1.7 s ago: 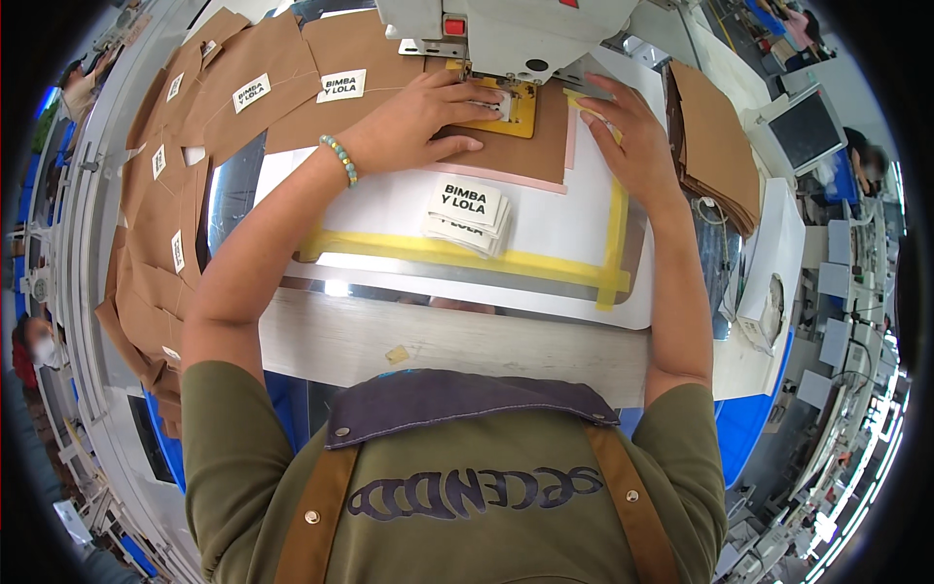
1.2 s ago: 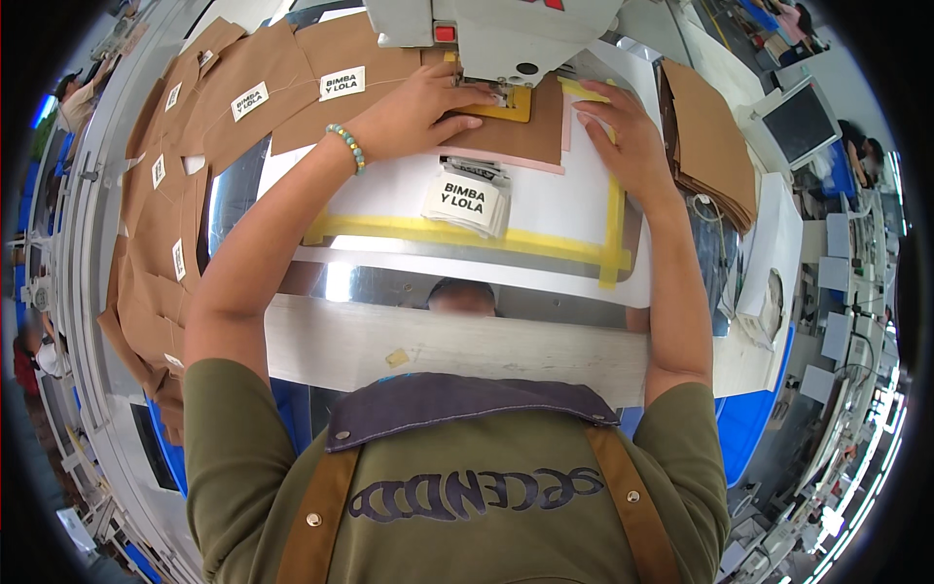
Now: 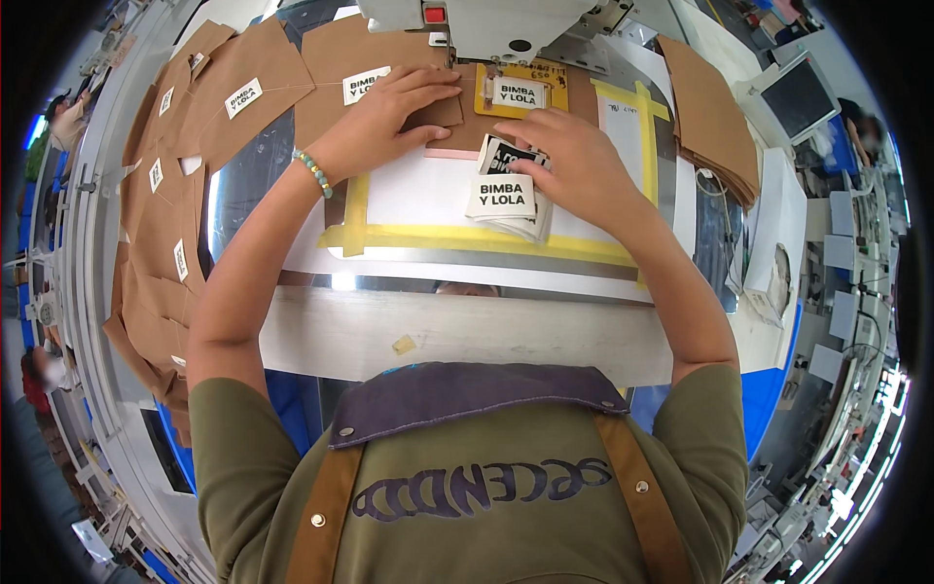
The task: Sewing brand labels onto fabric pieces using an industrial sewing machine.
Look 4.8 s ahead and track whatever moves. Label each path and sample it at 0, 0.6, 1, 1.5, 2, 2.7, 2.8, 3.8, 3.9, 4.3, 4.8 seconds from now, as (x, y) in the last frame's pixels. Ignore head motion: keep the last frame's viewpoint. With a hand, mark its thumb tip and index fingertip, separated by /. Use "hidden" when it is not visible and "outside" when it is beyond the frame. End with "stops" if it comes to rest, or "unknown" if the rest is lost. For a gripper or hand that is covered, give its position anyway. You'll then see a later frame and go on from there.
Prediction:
brown fabric piece: (518, 102) (518, 107) (516, 106) (519, 105) (362, 82) (324, 86) stops
brown fabric piece: hidden hidden hidden hidden (708, 108) (706, 106) (706, 107) (581, 102) (565, 104) (517, 101) (517, 107)
brown fabric piece: (368, 86) (368, 86) (368, 86) (368, 90) (244, 96) (222, 100) stops
stack of white brand labels: (505, 200) (500, 213) (501, 200) (502, 197) (502, 197) (512, 202) (513, 209) (513, 220) stops
left hand: (441, 132)/(457, 88) (445, 128)/(462, 86) (444, 123)/(457, 79) (454, 118)/(451, 94) (294, 106)/(298, 97) (480, 227)/(500, 169) (481, 236)/(504, 176) (501, 142)/(523, 128) (477, 137)/(498, 127) (412, 147)/(443, 115) (417, 174)/(448, 134)
right hand: (518, 159)/(499, 126) (498, 254)/(490, 217) (508, 243)/(516, 213) (600, 150)/(602, 138) (686, 162)/(687, 137) (703, 150)/(702, 140) (704, 150)/(702, 140) (554, 166)/(544, 147) (573, 171)/(569, 145) (590, 187)/(587, 136) (610, 193)/(609, 141)

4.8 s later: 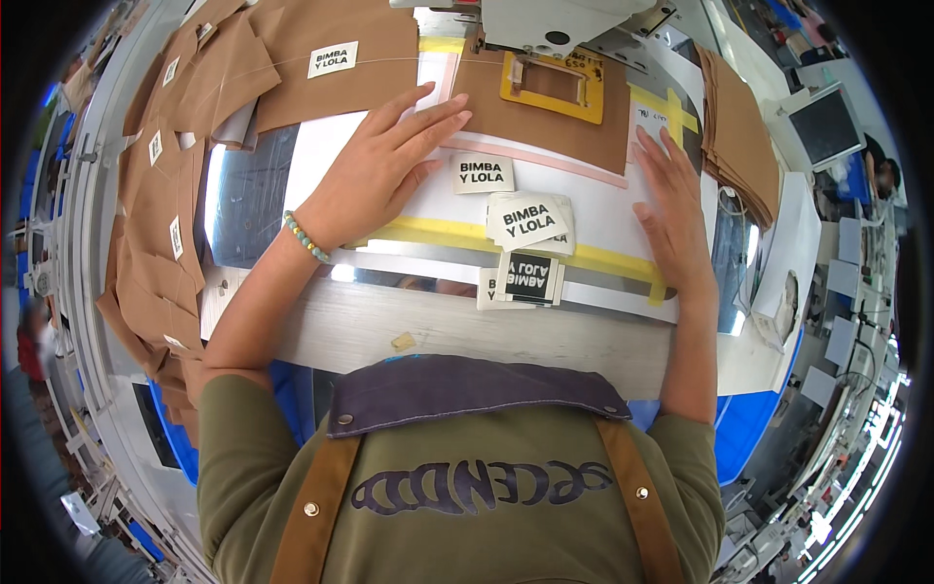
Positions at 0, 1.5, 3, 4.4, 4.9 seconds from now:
left hand: (431, 162)/(467, 123) (427, 168)/(454, 127) (505, 153)/(533, 104) (473, 124)/(489, 80) (485, 177)/(510, 138)
right hand: (632, 202)/(636, 147) (611, 214)/(606, 170) (567, 121)/(560, 99) (545, 127)/(537, 100) (546, 116)/(538, 89)

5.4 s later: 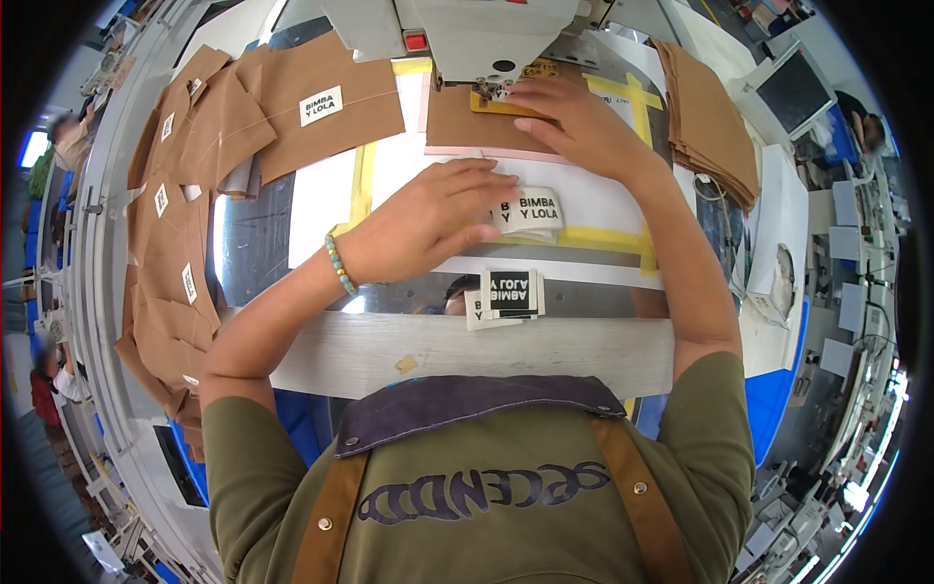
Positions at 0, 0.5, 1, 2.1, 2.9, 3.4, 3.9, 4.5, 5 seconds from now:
brown fabric piece: (324, 107) (324, 107) (324, 107) (324, 107) (324, 107) (339, 122) (304, 114) hidden hidden
brown fabric piece: (504, 107) (512, 107) (471, 125) (475, 107) (471, 101) (507, 119) (437, 107) hidden hidden
stack of white brand labels: (525, 212) (525, 212) (472, 230) (470, 201) (531, 228) stops
white brand label with black back: (511, 292) (511, 292) (511, 292) (511, 292) (511, 292) (511, 292) (511, 292) (511, 292) (495, 369)
left hand: (489, 233)/(512, 193) (442, 147)/(461, 109) (453, 147)/(472, 117) (467, 125)/(482, 97) (403, 133)/(413, 86) (449, 133)/(448, 110) (358, 119)/(359, 112) (411, 219)/(414, 168) (444, 223)/(451, 195)
right hand: (526, 124)/(515, 98) (616, 98)/(607, 83) (477, 267)/(435, 246) (486, 226)/(444, 220) (593, 199)/(577, 171) (581, 189)/(570, 162) (615, 224)/(608, 202) (549, 354)/(528, 326) (518, 376)/(496, 363)

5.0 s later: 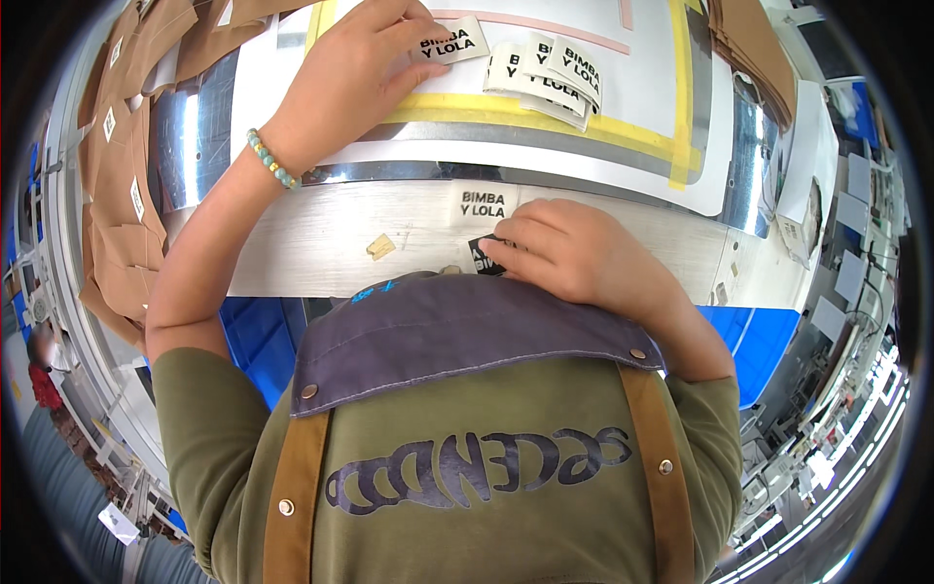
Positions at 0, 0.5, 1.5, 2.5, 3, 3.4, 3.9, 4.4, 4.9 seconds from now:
white brand label: (483, 204) (483, 204) (483, 204) (483, 204) (476, 218) (493, 235) (596, 162) (617, 84) (634, 115)
white brand label with black back: (493, 254) (490, 253) (486, 264) (486, 264) (484, 250) (501, 238) (556, 165) (585, 93) (603, 157)
white brand label: hidden hidden (457, 230) (429, 99) (435, 90) (452, 64) (446, 41) hidden hidden
left hand: (429, 75)/(439, 40) (432, 70)/(439, 32) (421, 260)/(455, 232) (381, 103)/(432, 79) (409, 101)/(432, 71) (421, 71)/(463, 2) (429, 64)/(460, 23) (521, 109)/(554, 13) (512, 101)/(564, 55)
right hand: (520, 266)/(493, 247) (522, 259)/(499, 240) (535, 198)/(529, 158) (530, 253)/(511, 226) (513, 266)/(487, 242) (531, 251)/(506, 236) (608, 176)/(584, 141) (634, 74)/(611, 52) (626, 88)/(625, 62)

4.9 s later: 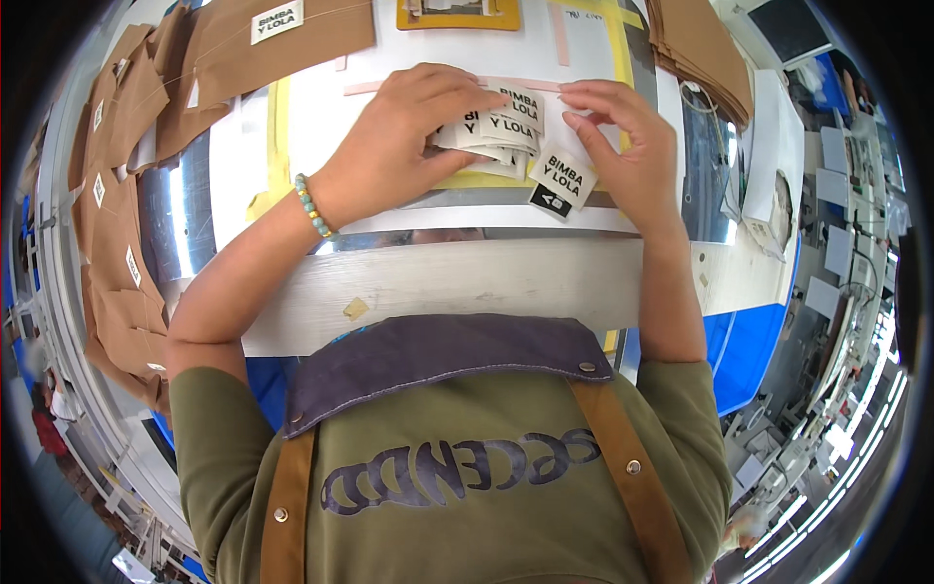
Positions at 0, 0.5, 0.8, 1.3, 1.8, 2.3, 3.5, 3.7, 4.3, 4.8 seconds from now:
stack of white brand labels: (492, 126) (495, 131) (496, 131) (495, 133) (495, 134) (487, 133) (473, 131) (466, 138) (463, 139) (458, 133)
white brand label with black back: (553, 199) (576, 184) (586, 169) (576, 128) hidden hidden hidden hidden hidden hidden
small bunch of white brand labels: hidden hidden hidden hidden hidden hidden hidden (528, 94) (565, 139) (528, 134)
left hand: (462, 156)/(504, 105) (476, 164)/(499, 108) (480, 163)/(501, 110) (482, 164)/(500, 106) (480, 167)/(504, 88) (470, 171)/(500, 70) (463, 155)/(488, 54) (465, 169)/(480, 59) (468, 171)/(482, 83) (461, 166)/(473, 95)
right hand: (569, 126)/(566, 100) (584, 193)/(587, 188) (613, 136)/(602, 138) (583, 112)/(593, 88) (550, 171)/(542, 109) (533, 159)/(504, 108) (503, 138)/(474, 103) (592, 117)/(573, 71) (560, 182)/(574, 105) (525, 176)/(510, 109)

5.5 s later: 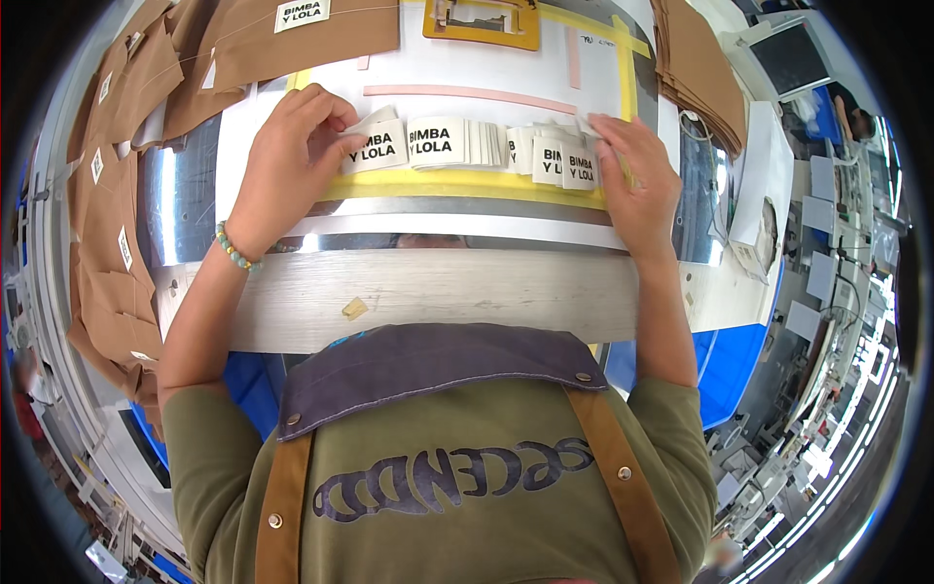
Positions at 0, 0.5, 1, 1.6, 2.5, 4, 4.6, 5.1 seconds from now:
white brand label: (372, 145) (462, 135) (568, 176) (532, 172) (553, 169) stops
small bunch of white brand labels: (552, 158) (554, 150) (554, 150) (519, 153) stops
left hand: (350, 146)/(347, 125) (440, 124)/(440, 106) (497, 160)/(507, 97) (442, 192)/(464, 115) (360, 87)/(365, 30) (358, 99)/(371, 67) (374, 103)/(383, 74) (393, 97)/(406, 64)
right hand: (597, 148)/(592, 121) (613, 175)/(608, 153) (576, 208)/(602, 142) (485, 195)/(484, 116) (680, 79)/(681, 72) (669, 69)/(680, 75) (676, 76)/(675, 76) (695, 62)/(691, 58)

